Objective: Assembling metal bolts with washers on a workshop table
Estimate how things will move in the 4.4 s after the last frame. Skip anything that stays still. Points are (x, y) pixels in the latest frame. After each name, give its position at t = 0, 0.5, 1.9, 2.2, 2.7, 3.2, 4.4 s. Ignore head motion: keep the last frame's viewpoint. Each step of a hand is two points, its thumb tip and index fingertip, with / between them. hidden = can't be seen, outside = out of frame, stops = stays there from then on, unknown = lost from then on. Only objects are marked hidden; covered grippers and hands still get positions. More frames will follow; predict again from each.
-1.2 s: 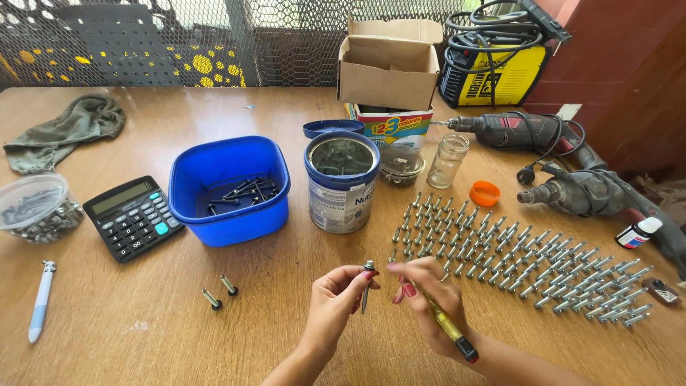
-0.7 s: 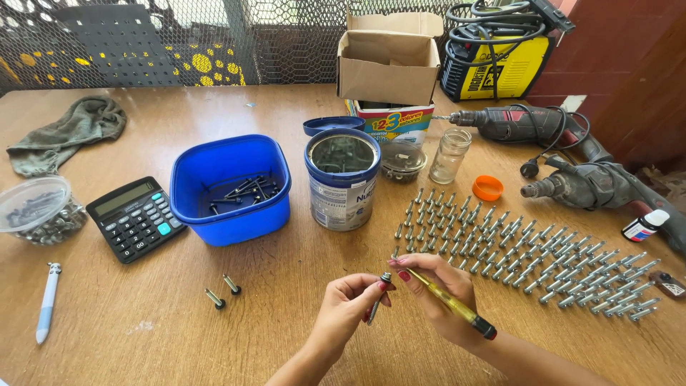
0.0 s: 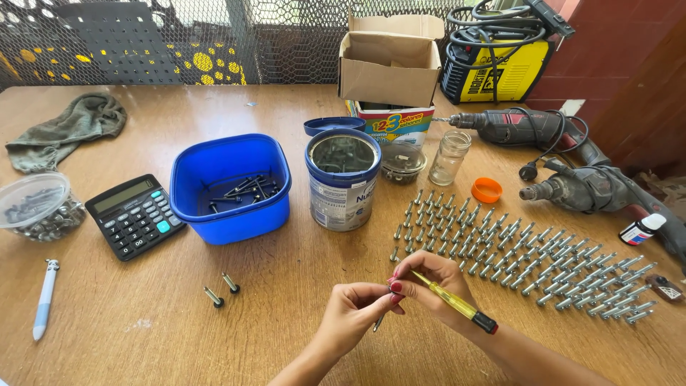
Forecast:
yellow tester screwdriver: (450, 299) (469, 283) (452, 278) (452, 279) (452, 278) (452, 280) (448, 282)
left hand: (398, 296)/(404, 301) (392, 287)/(402, 286) (384, 285)/(400, 291) (385, 285)/(401, 291) (385, 287)/(400, 294) (384, 285)/(399, 292) (385, 286)/(395, 298)
right hand: (393, 286)/(397, 278) (421, 253)/(418, 244) (402, 285)/(405, 279) (402, 287)/(405, 281) (400, 286)/(405, 282) (400, 286)/(405, 282) (396, 289)/(399, 283)

